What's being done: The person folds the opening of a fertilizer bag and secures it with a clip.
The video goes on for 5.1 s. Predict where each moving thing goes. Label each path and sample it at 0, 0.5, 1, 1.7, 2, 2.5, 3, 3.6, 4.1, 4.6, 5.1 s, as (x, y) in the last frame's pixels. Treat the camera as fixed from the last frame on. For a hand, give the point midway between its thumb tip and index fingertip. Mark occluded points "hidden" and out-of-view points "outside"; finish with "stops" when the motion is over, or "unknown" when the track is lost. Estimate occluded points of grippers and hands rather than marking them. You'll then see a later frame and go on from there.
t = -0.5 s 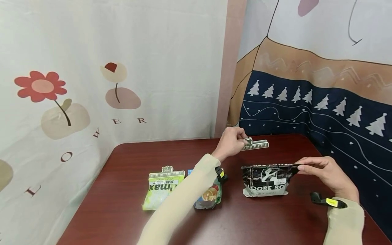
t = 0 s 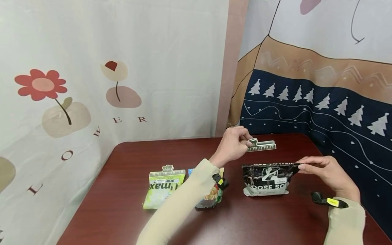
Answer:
white ruler-style bag clip: (259, 146) (269, 153) (276, 159) (281, 161) (280, 163) (277, 162) (273, 161) (270, 158) (268, 156) (262, 151) (256, 153)
left hand: (245, 143) (256, 149) (263, 154) (269, 158) (269, 160) (269, 162) (270, 162) (249, 162) (244, 159) (240, 152) (235, 155)
right hand: (295, 166) (294, 166) (294, 166) (295, 166) (295, 165) (294, 164) (293, 163) (289, 162) (286, 158) (279, 152) (270, 155)

